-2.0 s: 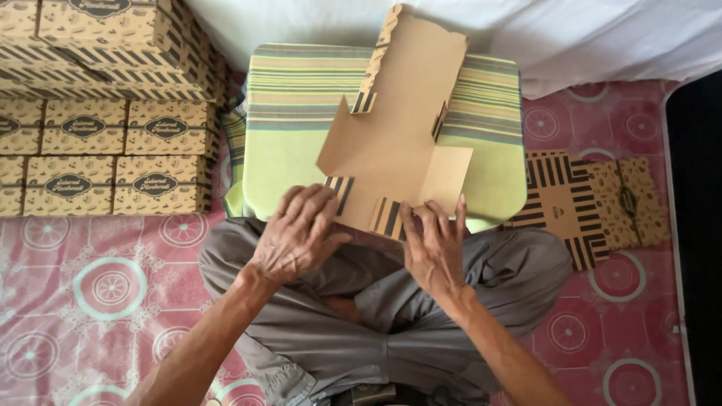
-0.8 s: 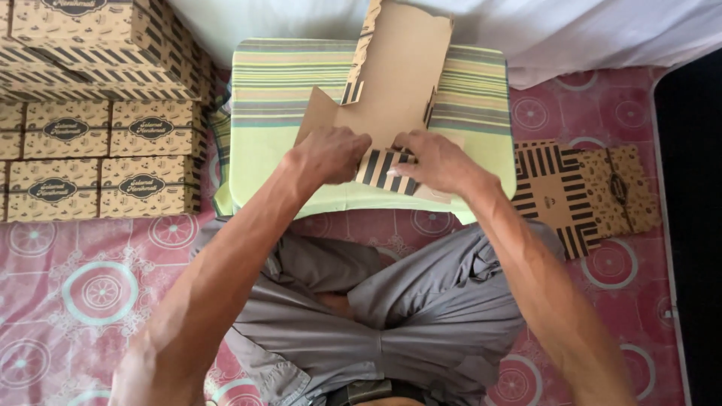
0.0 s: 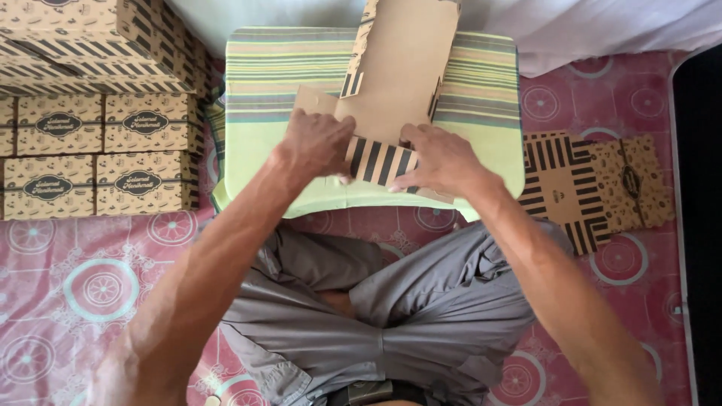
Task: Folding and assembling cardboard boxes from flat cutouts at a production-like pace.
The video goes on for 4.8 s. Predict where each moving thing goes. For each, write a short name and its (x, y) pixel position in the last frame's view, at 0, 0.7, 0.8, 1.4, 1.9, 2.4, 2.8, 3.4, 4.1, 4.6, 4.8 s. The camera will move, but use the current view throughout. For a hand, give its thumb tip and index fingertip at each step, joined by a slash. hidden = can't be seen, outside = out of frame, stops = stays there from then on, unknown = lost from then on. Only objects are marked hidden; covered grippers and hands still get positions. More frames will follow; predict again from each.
brown cardboard box cutout with striped flaps: (387, 109) (387, 107) (387, 107) (388, 102) (386, 107) (388, 107) (385, 109) (384, 108) (382, 107) (372, 108) (386, 109)
left hand: (345, 177)/(339, 136) (383, 178)/(375, 136) (379, 176)/(370, 134) (293, 126)/(262, 114) (305, 134)/(301, 141) (296, 142)/(295, 136) (296, 140)/(294, 138) (290, 146)/(292, 141) (283, 133)/(268, 129) (316, 169)/(311, 170) (337, 176)/(330, 177)
right hand: (393, 187)/(406, 143) (403, 188)/(414, 140) (405, 186)/(414, 141) (404, 187)/(401, 150) (382, 217)/(384, 204) (349, 162)/(322, 137) (354, 173)/(315, 155) (354, 173)/(311, 157) (359, 167)/(314, 146) (341, 171)/(333, 145) (339, 193)/(331, 170)

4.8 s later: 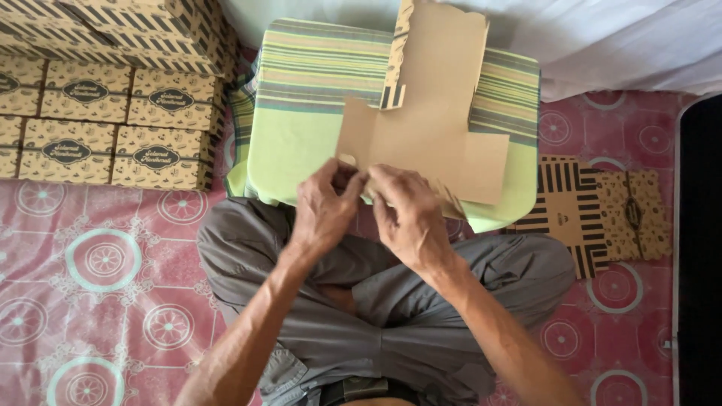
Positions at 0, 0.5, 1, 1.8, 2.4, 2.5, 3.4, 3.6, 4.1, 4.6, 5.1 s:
left hand: (365, 177)/(357, 178) (389, 205)/(376, 188) (381, 194)/(383, 183) (384, 178)/(379, 187) (374, 182)/(372, 184) (333, 166)/(325, 164) (379, 177)/(379, 161) (379, 175)/(381, 161) (383, 173)/(384, 165) stops
right hand: (370, 194)/(366, 170) (388, 182)/(393, 175) (393, 179)/(400, 171) (398, 185)/(412, 168) (399, 182)/(410, 165) (402, 179)/(416, 164) (406, 170)/(417, 160) (404, 170)/(413, 160) (406, 171)/(410, 158) (412, 168)/(408, 156) (399, 171)/(405, 161)

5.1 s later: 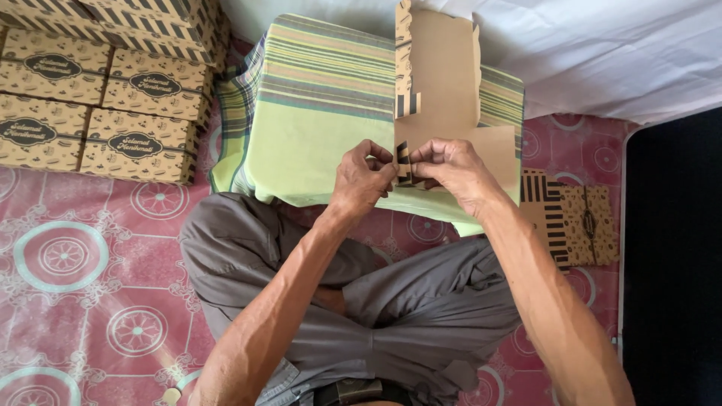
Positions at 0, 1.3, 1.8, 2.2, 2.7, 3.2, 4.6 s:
brown cardboard box cutout with striped flaps: (440, 118) (443, 126) (460, 129) (465, 126) (453, 130) (466, 129) (465, 123)
left hand: (393, 169)/(391, 165) (389, 167)/(382, 168) (398, 173)/(395, 168) (382, 114)/(362, 130) (421, 82)/(393, 72) (420, 84)/(419, 82) (434, 90)/(443, 88)
right hand: (406, 170)/(410, 161) (441, 159)/(433, 144) (474, 179)/(494, 161) (460, 181)/(467, 166) (423, 184)/(419, 167) (431, 179)/(438, 158) (445, 181)/(433, 155)

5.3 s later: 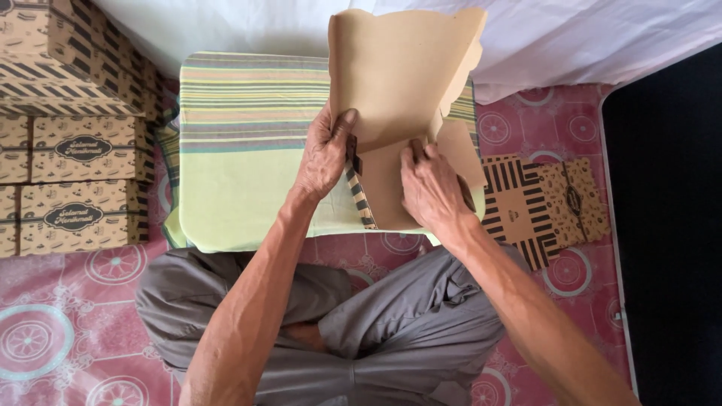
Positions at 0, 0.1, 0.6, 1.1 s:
brown cardboard box cutout with striped flaps: (395, 131) (397, 132) (392, 131) (409, 151)
left hand: (354, 106)/(360, 118) (352, 105)/(359, 114) (355, 118)/(353, 135) (366, 154)/(362, 160)
right hand: (417, 183)/(410, 151) (415, 187)/(408, 154) (354, 202)/(372, 185) (358, 198)/(364, 191)

